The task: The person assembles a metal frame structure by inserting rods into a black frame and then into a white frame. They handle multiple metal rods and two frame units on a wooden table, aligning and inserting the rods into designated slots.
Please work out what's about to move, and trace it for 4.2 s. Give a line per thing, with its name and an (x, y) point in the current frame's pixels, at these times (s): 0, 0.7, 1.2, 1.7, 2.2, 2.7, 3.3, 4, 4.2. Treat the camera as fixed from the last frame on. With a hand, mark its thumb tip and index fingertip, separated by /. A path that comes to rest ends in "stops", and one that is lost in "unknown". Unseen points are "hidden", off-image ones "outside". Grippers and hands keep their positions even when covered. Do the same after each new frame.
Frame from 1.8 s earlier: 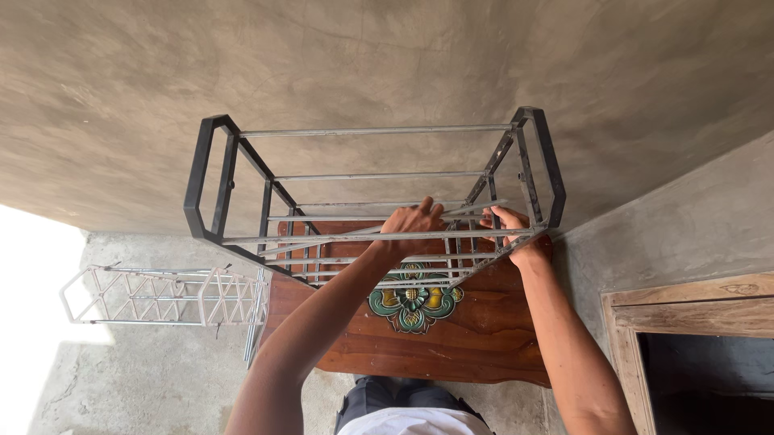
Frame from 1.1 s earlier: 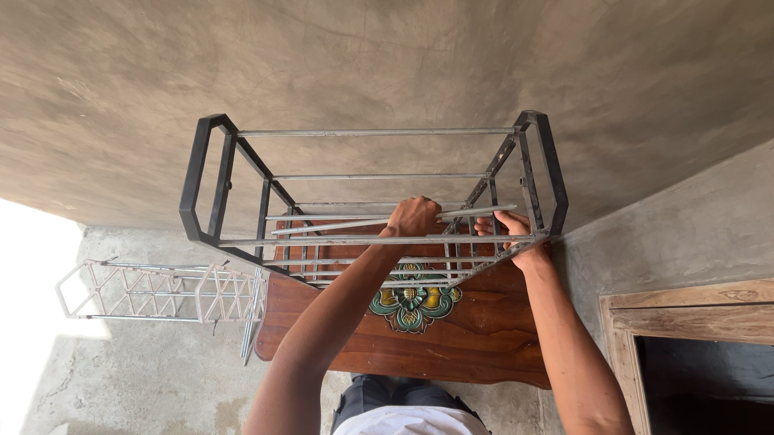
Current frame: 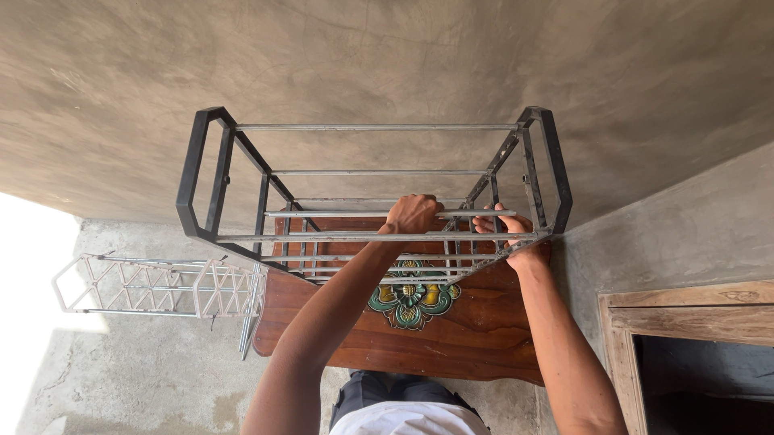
silver metal rod: (392, 214) (391, 214) (394, 213) (395, 213) (395, 210) (394, 212) (393, 212) (387, 215) (375, 211)
silver metal rod: (385, 213) (385, 212) (385, 213) (384, 215) (384, 212) (383, 215) (382, 216) (382, 218) (372, 223)
left hand: (430, 212)/(432, 214) (432, 215)/(430, 216) (441, 219)/(432, 218) (435, 215)/(425, 219) (435, 211)/(431, 216) (435, 214)/(426, 219) (436, 216)/(428, 220) (454, 230)/(423, 213) (445, 208)/(413, 215)
right hand: (500, 203)/(488, 211) (500, 204)/(488, 211) (499, 203)/(487, 210) (498, 203)/(488, 210) (496, 204)/(486, 210) (498, 204)/(488, 210) (496, 205)/(486, 211) (518, 212)/(505, 216) (570, 225)/(562, 226)

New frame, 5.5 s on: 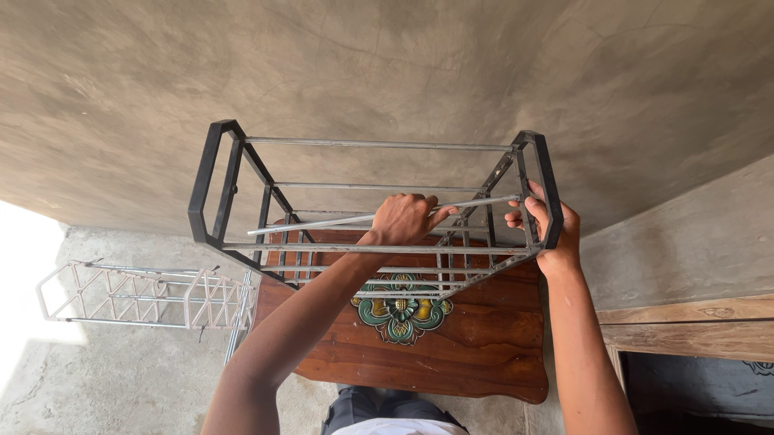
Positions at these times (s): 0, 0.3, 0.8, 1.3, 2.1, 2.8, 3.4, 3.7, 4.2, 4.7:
black frame rack with metal rods: (379, 215) (376, 218) (369, 223) (366, 219) (363, 216) (378, 224) (378, 224) (387, 225) (397, 226) (400, 228)
silver metal rod: (383, 215) (377, 212) (371, 193) (369, 198) (370, 203) (374, 204) (360, 209) (365, 211) (374, 214) (392, 210)
left hand: (454, 210)/(426, 218) (455, 210)/(420, 219) (453, 202)/(444, 197) (456, 200)/(446, 198) (458, 202)/(444, 202) (421, 206)/(436, 180) (328, 339)/(324, 337) (195, 181)/(157, 172) (195, 181)/(185, 182) (178, 170)/(168, 174)
right hand: (530, 199)/(526, 184) (527, 202)/(525, 187) (523, 202)/(524, 188) (522, 201)/(521, 187) (520, 202)/(520, 184) (553, 205)/(548, 194) (280, 233)/(276, 202) (243, 231)/(246, 215) (252, 223)/(257, 225) (275, 196)/(286, 203)

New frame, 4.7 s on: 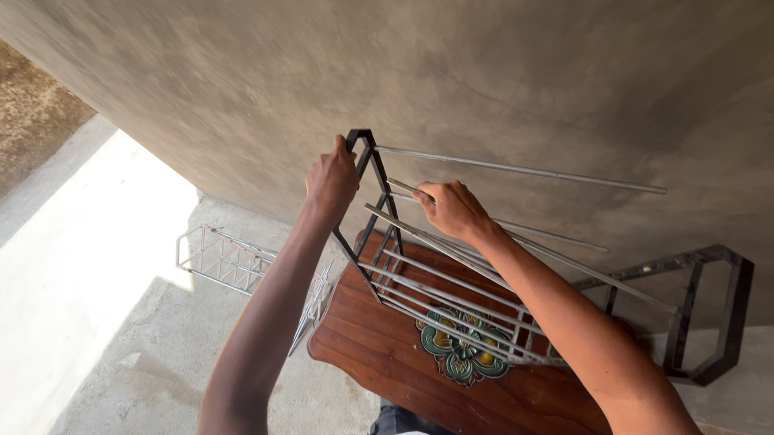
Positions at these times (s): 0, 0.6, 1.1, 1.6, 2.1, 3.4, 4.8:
left hand: (353, 156)/(343, 158) (366, 157)/(355, 163) (366, 157)/(357, 167) (376, 165)/(362, 190) (380, 165)/(363, 192) (380, 156)/(367, 177) (354, 172)/(367, 182)
right hand: (419, 199)/(424, 209) (402, 203)/(406, 214) (398, 200)/(404, 210) (391, 203)/(403, 211) (394, 202)/(402, 211) (375, 242)/(370, 236) (364, 241)/(367, 232)

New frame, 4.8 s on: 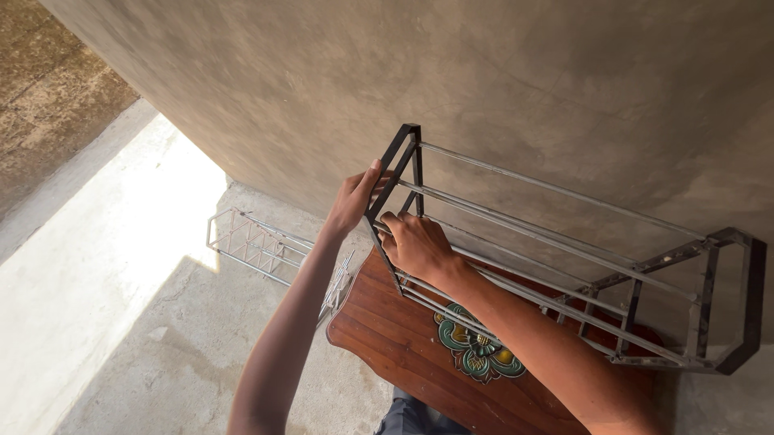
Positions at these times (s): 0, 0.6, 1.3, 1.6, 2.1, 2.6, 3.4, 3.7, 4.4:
left hand: (378, 163)/(390, 173) (379, 166)/(399, 179) (375, 166)/(403, 180) (380, 169)/(397, 171) (391, 162)/(375, 142) (679, 237)/(688, 201) (710, 247)/(720, 245) (710, 247)/(719, 246) (716, 250)/(710, 252)
right hand: (385, 235)/(387, 225) (381, 227)/(386, 231) (381, 226)/(384, 229) (383, 227)/(388, 232) (443, 241)/(451, 225) outside (763, 250)/(750, 259) (763, 250)/(748, 255) (756, 251)/(743, 256)

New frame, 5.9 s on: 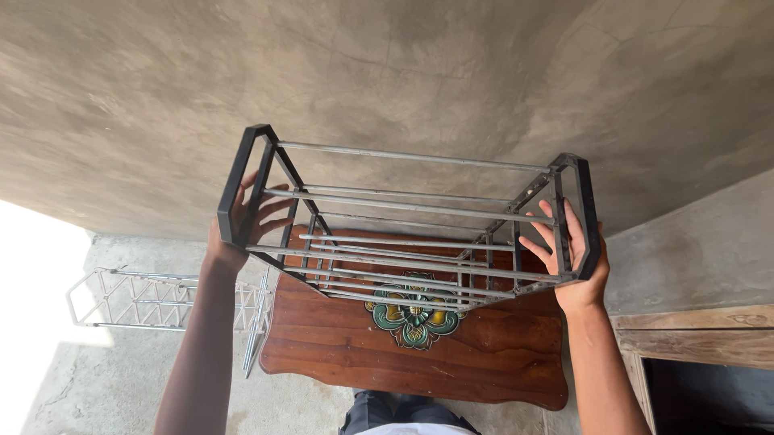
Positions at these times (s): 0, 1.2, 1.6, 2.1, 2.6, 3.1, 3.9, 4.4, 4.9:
left hand: (237, 185)/(262, 169) (191, 189)/(232, 180) (379, 307)/(370, 299) (481, 301)/(500, 291) (484, 300)/(503, 291) (483, 301)/(507, 287) (238, 296)/(245, 303) (204, 200)/(235, 183) (219, 191)/(239, 183)
right hand: (601, 226)/(559, 198) (597, 220)/(556, 198) (531, 285)/(534, 260) (511, 303)/(517, 278) (511, 303)/(512, 288) (509, 303)/(511, 288) (448, 321)/(456, 318) (613, 287)/(614, 234) (562, 235)/(564, 193)

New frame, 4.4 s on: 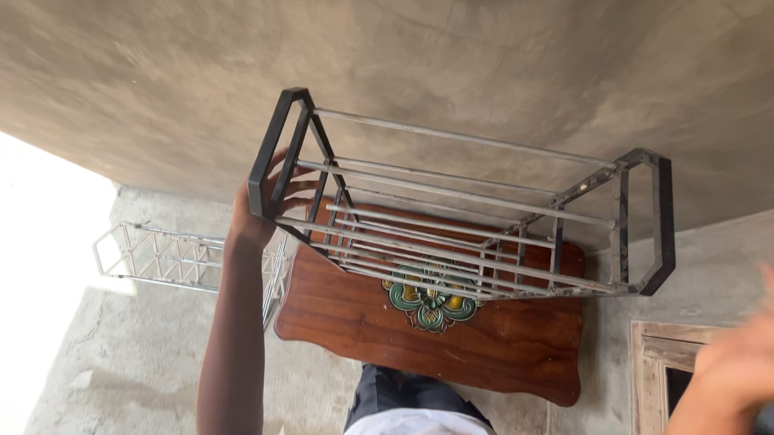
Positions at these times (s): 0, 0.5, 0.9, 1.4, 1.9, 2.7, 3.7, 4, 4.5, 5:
black frame rack with metal rods: (451, 211) (447, 209) (455, 205) (464, 212) (470, 223) (433, 223) (431, 216) (426, 213) (432, 212) (439, 215)
left hand: (263, 163)/(291, 147) (278, 155)/(295, 147) (292, 150)/(308, 146) (216, 199)/(224, 200) (524, 261)/(540, 233) (556, 208)/(575, 196) (559, 204)/(574, 195) (563, 206)/(571, 196) (556, 223)/(569, 191) (608, 292)/(620, 284)
right hand: (725, 299)/(727, 240) (658, 235)/(657, 187) (659, 228)/(664, 186) (669, 259)/(674, 242) (592, 228)/(605, 211) (583, 211)/(591, 204) (580, 211)/(587, 206) (574, 209)/(585, 204) (575, 213)/(580, 206) (679, 187)/(669, 164)

